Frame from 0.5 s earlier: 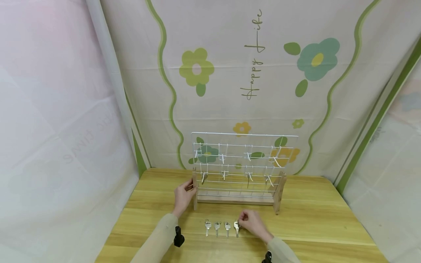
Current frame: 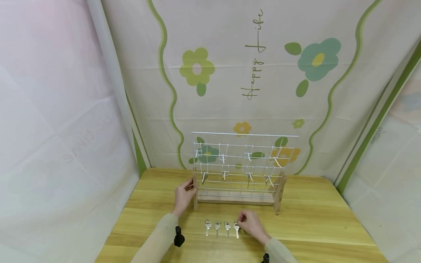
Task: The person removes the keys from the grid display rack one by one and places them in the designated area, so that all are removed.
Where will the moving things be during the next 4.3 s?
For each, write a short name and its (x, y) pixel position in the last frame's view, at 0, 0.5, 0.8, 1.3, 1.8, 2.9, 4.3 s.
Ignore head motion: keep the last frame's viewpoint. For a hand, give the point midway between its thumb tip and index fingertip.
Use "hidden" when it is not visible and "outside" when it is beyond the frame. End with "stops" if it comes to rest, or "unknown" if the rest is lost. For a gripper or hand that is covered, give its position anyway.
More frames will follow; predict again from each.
silver key: (204, 178) (204, 178) (204, 178) (204, 178) (204, 178) (203, 180) (203, 190)
right hand: (239, 225) (239, 224) (236, 215) (218, 195) (207, 184) (205, 179) (206, 188)

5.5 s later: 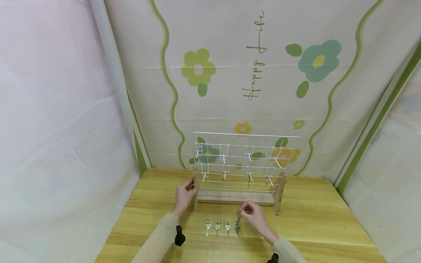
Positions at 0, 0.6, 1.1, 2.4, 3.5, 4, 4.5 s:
silver key: (239, 216) (246, 228) stops
silver key: (225, 176) (225, 176) (225, 176) (225, 176) (225, 177) (225, 181) (225, 186)
right hand: (242, 214) (247, 223) (247, 224) (236, 198) (227, 177) (226, 180) (226, 185)

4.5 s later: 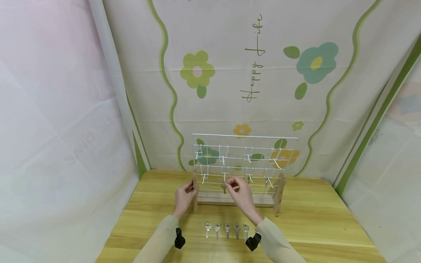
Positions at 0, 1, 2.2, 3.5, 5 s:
silver key: (224, 188) (245, 212) (256, 231) stops
right hand: (226, 186) (248, 210) (260, 227) (257, 209) (251, 183)

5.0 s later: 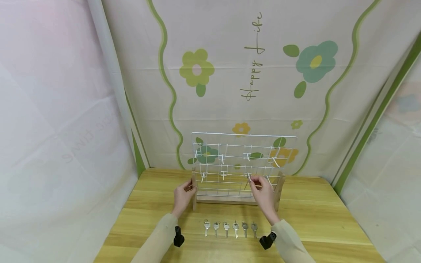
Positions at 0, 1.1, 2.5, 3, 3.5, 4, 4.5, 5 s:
silver key: (247, 183) (251, 196) (263, 227) stops
right hand: (250, 182) (255, 194) (266, 222) (265, 224) (265, 225) (270, 206) (272, 183) (271, 181)

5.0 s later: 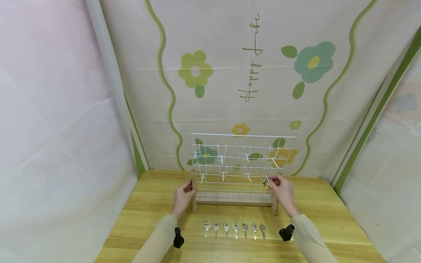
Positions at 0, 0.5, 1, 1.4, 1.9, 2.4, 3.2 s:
silver key: (264, 183) (266, 186) (269, 191) (271, 199) (272, 219) (272, 227) (272, 230)
right hand: (270, 181) (272, 185) (274, 190) (276, 199) (278, 218) (277, 224) (277, 228)

